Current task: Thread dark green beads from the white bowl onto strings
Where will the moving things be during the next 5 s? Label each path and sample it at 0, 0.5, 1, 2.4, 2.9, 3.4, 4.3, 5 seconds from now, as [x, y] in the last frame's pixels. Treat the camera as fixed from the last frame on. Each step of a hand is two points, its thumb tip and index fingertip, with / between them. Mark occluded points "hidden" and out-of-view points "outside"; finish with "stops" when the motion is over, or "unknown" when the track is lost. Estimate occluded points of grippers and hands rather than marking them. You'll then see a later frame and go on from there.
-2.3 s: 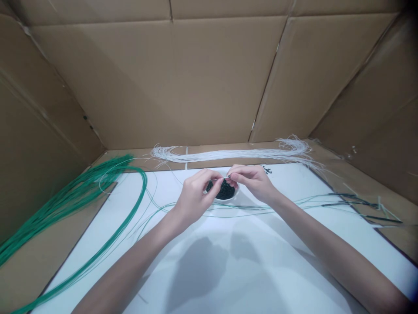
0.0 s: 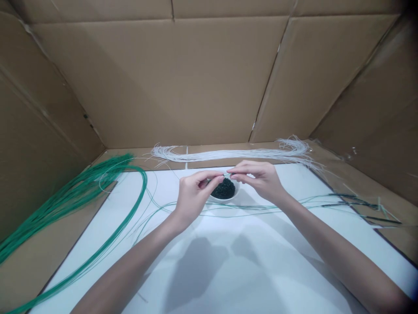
left hand: [222, 179]/[223, 178] [225, 181]/[226, 181] [223, 184]/[227, 183] [225, 187]/[229, 185] [227, 184]/[227, 184] [226, 181]/[227, 182] [221, 183]/[221, 181] [214, 179]/[212, 179]
right hand: [234, 177]/[228, 174] [234, 180]/[232, 179] [234, 181]/[231, 182] [233, 185]/[232, 185] [235, 185]/[235, 183] [237, 181]/[234, 183] [235, 181]/[233, 185] [231, 177]/[225, 172]

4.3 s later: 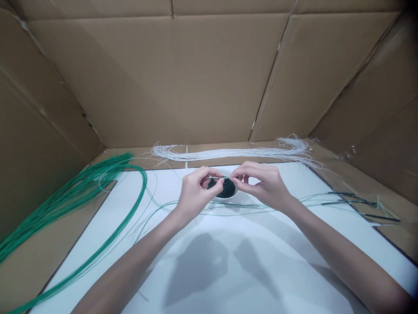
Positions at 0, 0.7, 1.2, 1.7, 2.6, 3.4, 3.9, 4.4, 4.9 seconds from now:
left hand: [222, 182]/[221, 180] [214, 177]/[212, 178] [217, 178]/[216, 180] [223, 177]/[221, 179] [222, 177]/[222, 178] [222, 178]/[223, 180] [225, 181]/[226, 182] [222, 180]/[225, 180] [219, 183]/[225, 168]
right hand: [235, 179]/[233, 183] [231, 176]/[225, 171] [231, 179]/[230, 174] [231, 180]/[230, 174] [231, 180]/[230, 175] [231, 178]/[229, 174] [230, 182]/[228, 178] [230, 181]/[226, 176] [230, 180]/[228, 180]

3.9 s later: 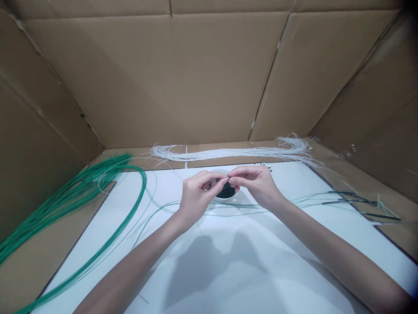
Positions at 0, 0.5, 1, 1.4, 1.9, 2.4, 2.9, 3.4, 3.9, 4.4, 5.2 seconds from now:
left hand: [225, 182]/[227, 182] [223, 181]/[225, 180] [220, 183]/[225, 168] [221, 181]/[222, 181] [216, 176]/[216, 179] [213, 175]/[214, 177] [217, 176]/[217, 178] [221, 177]/[221, 179] [219, 177]/[221, 179] [223, 179]/[224, 181] [223, 179]/[224, 182]
right hand: [231, 182]/[229, 178] [230, 181]/[227, 176] [230, 180]/[229, 180] [230, 178]/[226, 180] [226, 182]/[219, 170] [222, 185]/[219, 189] [232, 175]/[230, 173] [232, 177]/[230, 174] [232, 177]/[229, 175] [231, 178]/[229, 174] [231, 182]/[227, 177]

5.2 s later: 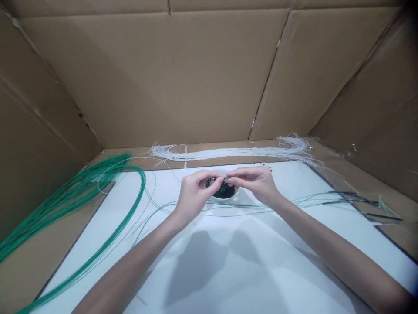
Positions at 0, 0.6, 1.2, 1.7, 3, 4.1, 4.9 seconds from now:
left hand: [222, 180]/[223, 182] [222, 180]/[223, 182] [220, 182]/[224, 183] [221, 183]/[224, 185] [220, 180]/[223, 181] [212, 181]/[212, 183] [214, 188]/[216, 187]
right hand: [229, 183]/[226, 177] [230, 183]/[225, 179] [230, 183]/[225, 178] [228, 183]/[224, 180] [231, 178]/[228, 181] [223, 185]/[219, 184] [224, 186]/[221, 182]

